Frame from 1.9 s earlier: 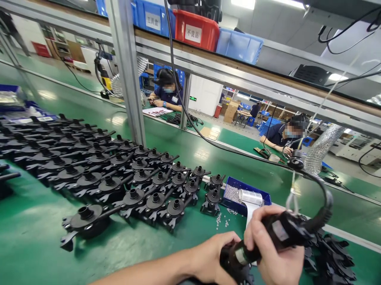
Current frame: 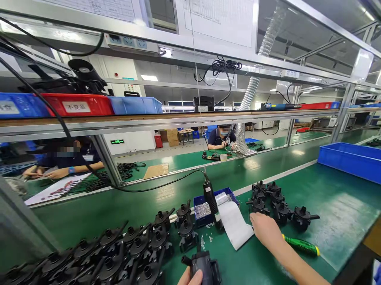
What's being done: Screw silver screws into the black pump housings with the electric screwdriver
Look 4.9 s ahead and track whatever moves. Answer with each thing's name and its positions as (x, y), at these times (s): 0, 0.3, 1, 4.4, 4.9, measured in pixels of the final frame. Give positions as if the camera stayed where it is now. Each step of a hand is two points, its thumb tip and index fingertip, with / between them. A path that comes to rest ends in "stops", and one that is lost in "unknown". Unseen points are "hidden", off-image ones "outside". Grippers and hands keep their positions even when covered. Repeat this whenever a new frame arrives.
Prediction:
black electric screwdriver: (211, 203) (211, 203) (211, 203) (211, 205) (215, 226)
right hand: (255, 220)/(255, 224) (243, 217)/(246, 213) (248, 218)/(251, 219) (202, 198)/(203, 195) (220, 200)/(207, 208)

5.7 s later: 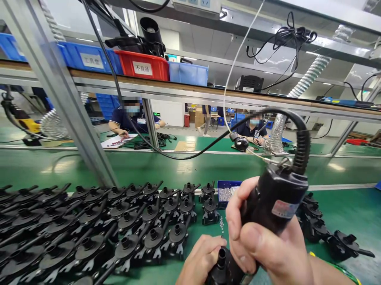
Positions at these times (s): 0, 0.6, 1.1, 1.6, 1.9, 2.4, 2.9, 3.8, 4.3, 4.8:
black electric screwdriver: hidden (244, 218) (282, 202) (259, 211) (245, 194) (245, 194) (245, 194) (250, 196) (245, 201) (236, 201)
black pump housing: (223, 271) (220, 263) (218, 257) (214, 244) (213, 243) (216, 250) (219, 253) (217, 251) (218, 247) (218, 247)
thin bent metal rod: hidden hidden hidden (229, 271) (228, 262) (253, 239) (262, 244) stops
right hand: (243, 227)/(240, 200) (202, 233)/(215, 211) (246, 188)/(250, 181) (249, 212)/(261, 198) (228, 282)/(236, 283) (256, 244)/(254, 250) (249, 218)/(249, 220) (250, 180)/(237, 172) (231, 202)/(233, 198) (219, 201)/(224, 204)

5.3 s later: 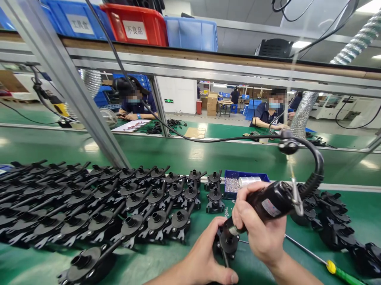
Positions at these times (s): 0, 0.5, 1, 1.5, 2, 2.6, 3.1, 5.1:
black electric screwdriver: (262, 207) (230, 215) (234, 212) (239, 199) (241, 198) (245, 180) stops
black pump housing: (226, 244) (226, 243) (226, 243) (226, 243) (227, 242) (227, 238) (240, 232) (219, 241)
right hand: (237, 200)/(244, 193) (205, 217)/(213, 213) (213, 208)/(222, 200) (221, 194)/(228, 186) (223, 192)/(231, 187) (237, 182)/(246, 169) (242, 238)/(241, 218) (247, 237)/(242, 234)

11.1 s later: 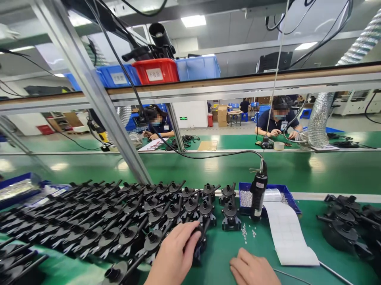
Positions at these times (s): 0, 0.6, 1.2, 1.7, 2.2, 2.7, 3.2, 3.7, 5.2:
black electric screwdriver: (258, 194) (258, 194) (258, 194) (258, 194) (258, 193) (270, 227) (262, 227) (267, 242) hidden
black pump housing: (198, 241) (218, 263) (266, 284) (266, 284) (266, 284) (266, 284) (265, 284) outside hidden
left hand: (195, 232)/(199, 223) (218, 270)/(218, 247) (248, 256)/(255, 258) (247, 250)/(251, 256) (240, 250)/(242, 259) (250, 269)/(242, 275) (259, 275)/(247, 281) (257, 276)/(249, 283) unknown
right hand: (238, 261)/(235, 268) (249, 235)/(245, 237) (268, 221)/(265, 220) (266, 181)/(275, 170) (246, 187)/(248, 183) (251, 221)/(254, 211) (241, 224)/(245, 219) (244, 235)/(246, 226) unknown

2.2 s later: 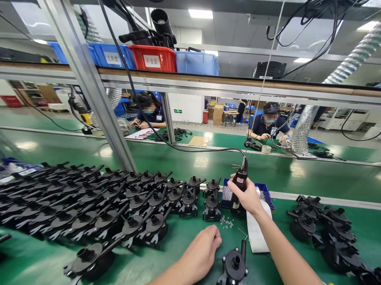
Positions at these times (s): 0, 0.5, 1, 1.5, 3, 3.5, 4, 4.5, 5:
black electric screwdriver: (239, 188) (243, 214) (237, 215) (238, 227) hidden hidden (237, 212) (235, 215) (240, 220)
black pump housing: (235, 268) (235, 268) (234, 267) (232, 271) hidden hidden hidden (230, 263) (225, 259)
left hand: (216, 238)/(217, 246) (222, 255)/(215, 261) (229, 259)/(218, 264) (227, 259)/(220, 266) unknown
right hand: (228, 182)/(231, 179) (227, 207)/(231, 200) (218, 211)/(222, 208) (219, 219)/(222, 213) unknown

